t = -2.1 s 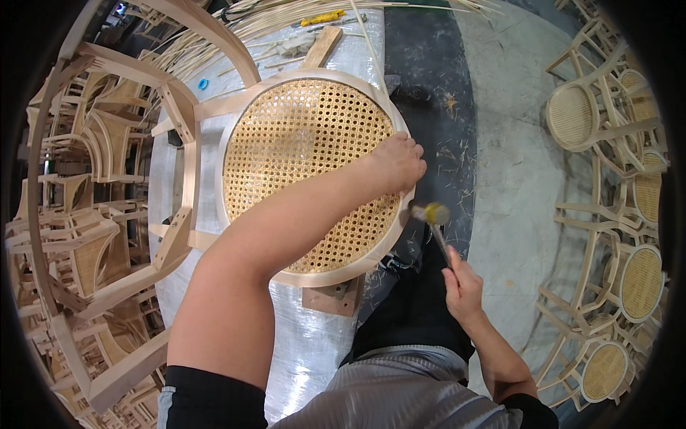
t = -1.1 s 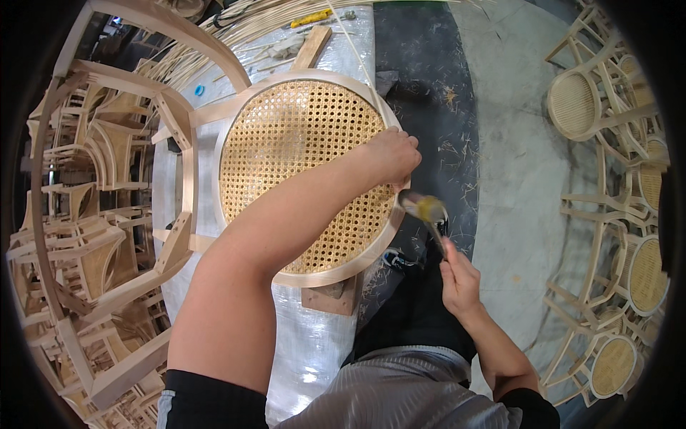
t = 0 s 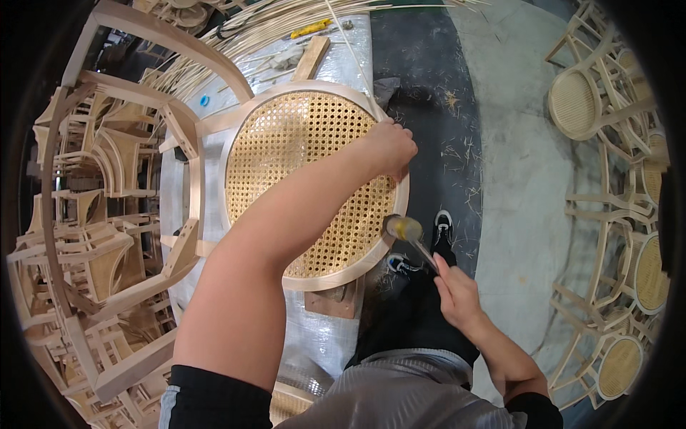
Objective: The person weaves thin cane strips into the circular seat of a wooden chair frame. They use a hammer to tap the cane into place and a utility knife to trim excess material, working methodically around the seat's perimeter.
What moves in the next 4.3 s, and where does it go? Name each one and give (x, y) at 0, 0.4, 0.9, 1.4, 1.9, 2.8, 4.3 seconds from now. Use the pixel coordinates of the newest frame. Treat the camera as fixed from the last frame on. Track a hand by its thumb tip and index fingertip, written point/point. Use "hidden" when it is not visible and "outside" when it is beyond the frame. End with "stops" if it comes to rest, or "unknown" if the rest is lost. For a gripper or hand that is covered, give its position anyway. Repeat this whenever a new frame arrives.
yellow and black mallet: (416, 242) (408, 239) (419, 207) (419, 207) (424, 226) (414, 222) (428, 188)
long thin cane strip: (357, 62) (321, 65) (321, 50) (316, 52) (322, 53) (228, 118) (254, 68)
left hand: (395, 180)/(403, 156) (391, 150)/(387, 128) (400, 142)/(395, 126) (399, 143)/(391, 127) (401, 149)/(397, 130) (376, 135)/(369, 125) (397, 152)/(391, 126)
right hand: (436, 279)/(434, 254) (428, 272)/(427, 247) (445, 242)/(447, 218) (441, 247)/(442, 222) (444, 259)/(447, 235) (432, 257)/(432, 232) (444, 235)/(445, 209)

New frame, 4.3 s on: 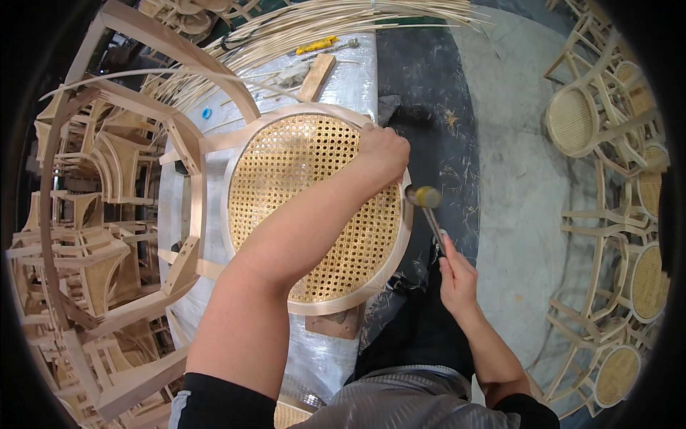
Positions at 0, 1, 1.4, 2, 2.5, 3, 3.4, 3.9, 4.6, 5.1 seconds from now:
yellow and black mallet: (430, 214) (451, 242) (473, 244) (417, 220) (446, 206) (434, 180) (417, 191) (417, 127) (414, 138) (411, 127)
long thin cane strip: (259, 87) (269, 86) (272, 82) (254, 75) (253, 76) (246, 73) (243, 76) (292, 86) (243, 75) (243, 75)
wooden chair frame with round cane panel: (264, 190) (264, 190) (264, 190) (264, 190) (264, 190) (264, 190) (264, 190) (231, 228) (225, 242) (220, 255)
left hand: (400, 179)/(394, 151) (401, 179)/(395, 152) (400, 180)/(393, 151) (390, 158)/(390, 147) (391, 152)/(388, 142) (382, 149)/(382, 143) (382, 148)/(379, 140) (345, 148)/(344, 129) (191, 333)/(182, 326) (198, 327)/(189, 322)
right hand: (444, 260)/(446, 235) (444, 278)/(447, 255) (446, 267)/(451, 243) (430, 258)/(431, 232) (444, 241)/(453, 215) (444, 233)/(449, 206) (428, 227)/(431, 206) (400, 160)/(420, 165) (394, 170)/(414, 170) (394, 163)/(414, 164)

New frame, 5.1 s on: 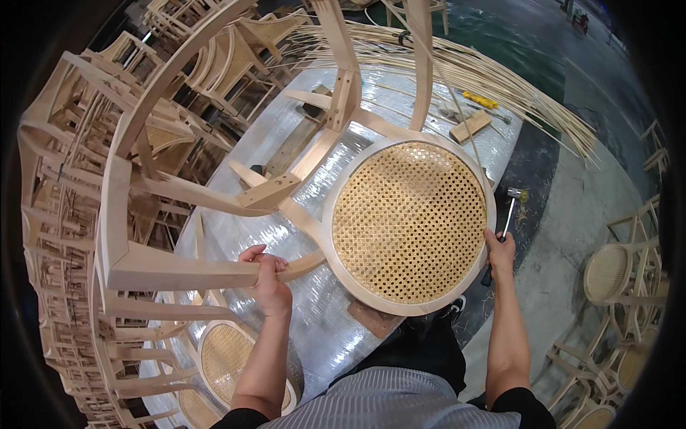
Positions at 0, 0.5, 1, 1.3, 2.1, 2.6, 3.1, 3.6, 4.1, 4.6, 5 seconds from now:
yellow and black mallet: (511, 211) (507, 214) (507, 216) (507, 217) (506, 212) (487, 272) (487, 273) (504, 281) (512, 265) (493, 263) (496, 281)
long thin cane strip: (450, 90) (450, 90) (450, 90) (405, 103) (430, 117) (432, 110) stops
wooden chair frame with round cane panel: (359, 214) (362, 211) (366, 175) (374, 196) (375, 178) stops
left hand: (267, 256)/(259, 247) (261, 259)/(250, 248) (453, 204)/(462, 188) (431, 154)/(433, 149) (482, 220)/(484, 212) (482, 222)/(485, 210) (481, 225)/(494, 200) stops
right hand: (485, 228)/(497, 237) (477, 231)/(487, 237) (476, 233)/(489, 242) (475, 233)/(488, 243) (475, 233)/(489, 241) (484, 303)/(487, 292) (480, 308)/(491, 289) (490, 303)/(502, 286) (495, 294)/(507, 278) (488, 297)/(497, 279) (485, 316)/(498, 299)

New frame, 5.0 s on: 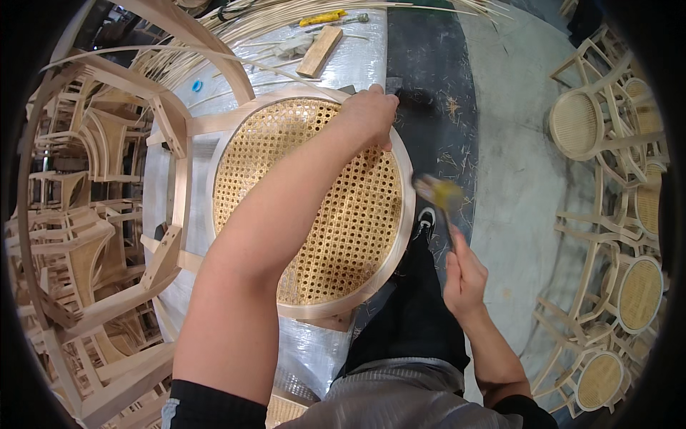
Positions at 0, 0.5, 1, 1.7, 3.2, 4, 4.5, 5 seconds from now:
yellow and black mallet: (443, 209) (428, 224) (473, 214) (444, 180) (412, 154) (425, 147) (417, 124) (380, 125)
long thin cane strip: (252, 63) (252, 62) (252, 62) (235, 54) (219, 60) (213, 69) (206, 86) (212, 86)
left hand: (386, 151)/(388, 113) (387, 149)/(390, 112) (386, 149)/(388, 112) (376, 132)/(376, 108) (359, 120)/(365, 105) (347, 113)/(351, 98) (328, 107)/(330, 97) (327, 108)/(329, 98)
right hand: (450, 256)/(454, 230) (448, 261)/(450, 238) (455, 245)/(462, 218) (444, 230)/(449, 204) (433, 193)/(430, 165) (432, 175)/(428, 145) (428, 166)/(420, 138) (416, 157)/(405, 130)

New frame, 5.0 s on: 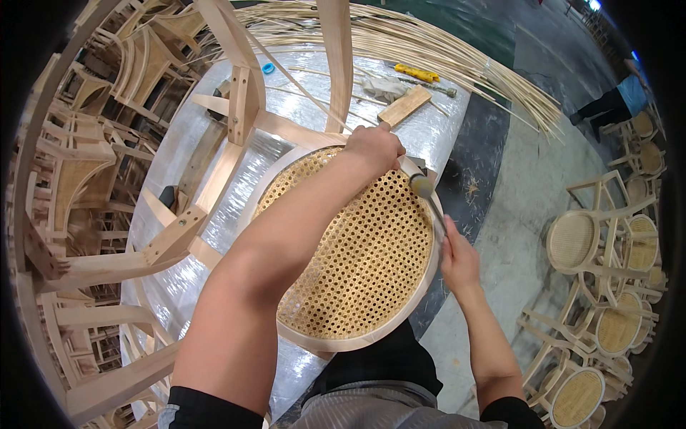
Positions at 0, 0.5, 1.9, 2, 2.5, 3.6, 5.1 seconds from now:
yellow and black mallet: (430, 201) (442, 193) (427, 171) (407, 171) (404, 155) (398, 164) (362, 148)
long thin cane strip: (302, 89) (291, 105) (249, 147) (234, 145) (222, 174) (221, 157) (218, 197)
left hand: (394, 166)/(398, 155) (369, 148)/(375, 143) (344, 149)/(346, 136) (343, 148)/(345, 137) (314, 165)/(325, 154) (310, 163)/(339, 147) (281, 178)/(304, 157)
right hand: (447, 240)/(448, 215) (446, 233)/(449, 207) (436, 205)/(436, 178) (431, 204)/(424, 181) (427, 195)/(421, 168) (435, 191)/(420, 167) (402, 169)/(384, 148)

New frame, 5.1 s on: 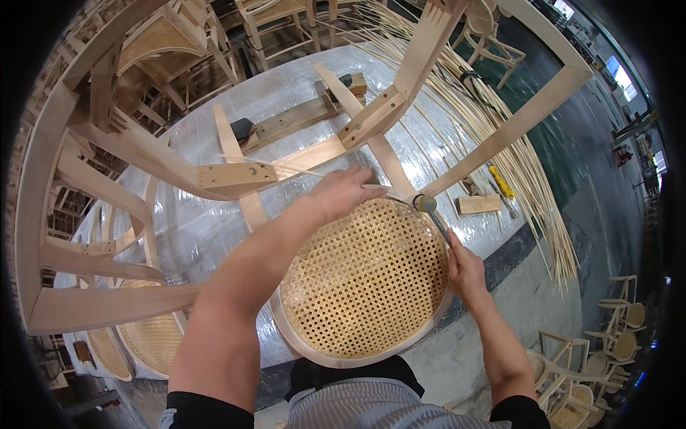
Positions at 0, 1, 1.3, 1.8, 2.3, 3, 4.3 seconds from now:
yellow and black mallet: (434, 217) (452, 222) (462, 229) (454, 251) (461, 257) (456, 283) (460, 310)
long thin cane strip: (295, 169) (300, 165) (299, 164) (301, 163) (300, 164) (348, 174) (348, 173)
left hand: (359, 195)/(388, 192) (350, 199)/(385, 193) (358, 202)/(384, 194) (364, 203)/(386, 194) (363, 205)/(381, 195) (444, 238)/(445, 226) (441, 237)/(442, 224)
right hand: (451, 252)/(449, 229) (458, 255)/(460, 230) (465, 269)/(470, 247) (469, 284)/(472, 265) (465, 292)/(469, 273) (449, 316)/(461, 298) (451, 335)/(464, 320)

